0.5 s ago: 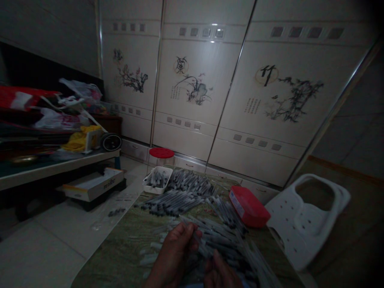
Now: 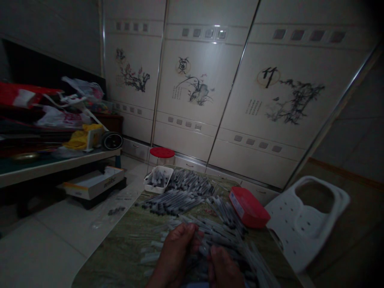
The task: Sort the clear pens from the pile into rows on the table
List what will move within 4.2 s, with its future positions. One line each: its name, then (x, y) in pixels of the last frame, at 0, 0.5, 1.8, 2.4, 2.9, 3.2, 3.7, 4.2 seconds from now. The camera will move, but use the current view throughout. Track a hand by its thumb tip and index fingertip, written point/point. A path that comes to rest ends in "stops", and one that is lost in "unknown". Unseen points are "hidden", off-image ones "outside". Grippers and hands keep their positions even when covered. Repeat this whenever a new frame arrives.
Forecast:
clear pen with black tip: (203, 243) (201, 240) (199, 238) (199, 237) (198, 239) (199, 237) hidden hidden
left hand: (195, 224)/(197, 232) (193, 223)/(194, 234) (191, 222)/(191, 234) (191, 221)/(191, 234) (188, 220)/(189, 232) (186, 219)/(187, 228) (169, 215)/(171, 215) (205, 235)/(208, 227)
right hand: (214, 245)/(209, 266) (211, 242)/(205, 262) (206, 238)/(203, 256) (205, 239)/(204, 252) (209, 244)/(211, 248) (208, 243)/(209, 251) (228, 241)/(226, 233) (213, 249)/(210, 238)

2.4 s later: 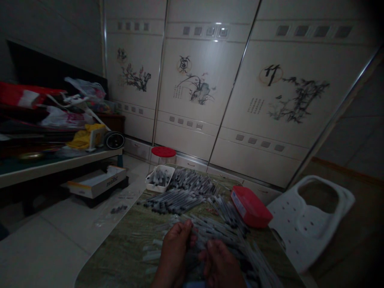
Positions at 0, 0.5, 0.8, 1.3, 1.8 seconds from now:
left hand: (193, 220)/(193, 232) (190, 219)/(191, 231) (188, 218)/(189, 226) (171, 213)/(172, 214) (207, 234)/(209, 226)
right hand: (207, 238)/(206, 251) (211, 242)/(212, 247) (210, 241)/(210, 249) (230, 240)/(227, 232) (215, 248)/(212, 237)

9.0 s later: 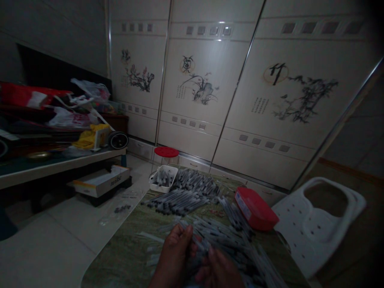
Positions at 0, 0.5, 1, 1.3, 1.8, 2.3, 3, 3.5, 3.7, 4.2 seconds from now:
clear pen with black tip: (201, 244) (199, 243) (197, 242) (197, 240) (230, 245) (237, 244) (230, 239) (232, 227) (228, 223) (228, 208)

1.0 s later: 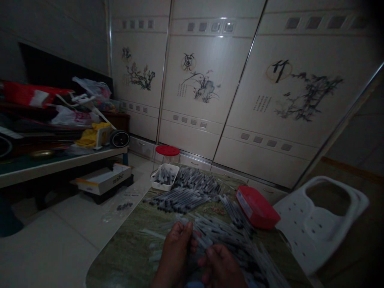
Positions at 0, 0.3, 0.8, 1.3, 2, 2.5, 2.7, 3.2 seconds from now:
clear pen with black tip: (199, 239) (199, 237) (231, 242) (238, 241) (231, 236) (233, 225) (229, 221) (229, 206)
right hand: (207, 244)/(208, 256) (208, 245)/(207, 259) (234, 245)/(233, 247) (240, 246)/(238, 244) (234, 242)/(230, 239) (236, 228)/(234, 233) (231, 228)/(230, 232) (233, 216)/(235, 215)

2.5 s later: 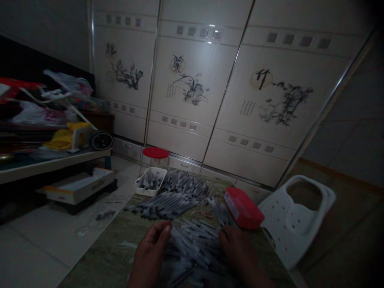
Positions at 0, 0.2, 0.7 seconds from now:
clear pen with black tip: (220, 230) (217, 225) (217, 210)
right hand: (222, 233)/(221, 238) (218, 233)/(218, 237) (220, 220)/(223, 218)

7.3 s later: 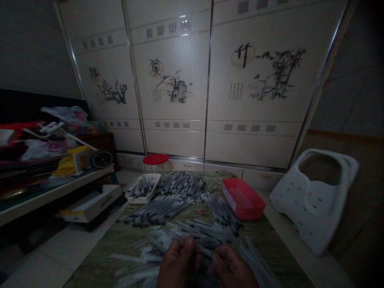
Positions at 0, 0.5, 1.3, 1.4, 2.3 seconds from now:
clear pen with black tip: (204, 251) (203, 250) (220, 250) (221, 249) (226, 246)
left hand: (193, 238)/(191, 250) (189, 236)/(188, 251) (156, 227)/(158, 228) (162, 229)/(163, 226) (197, 261)/(207, 238)

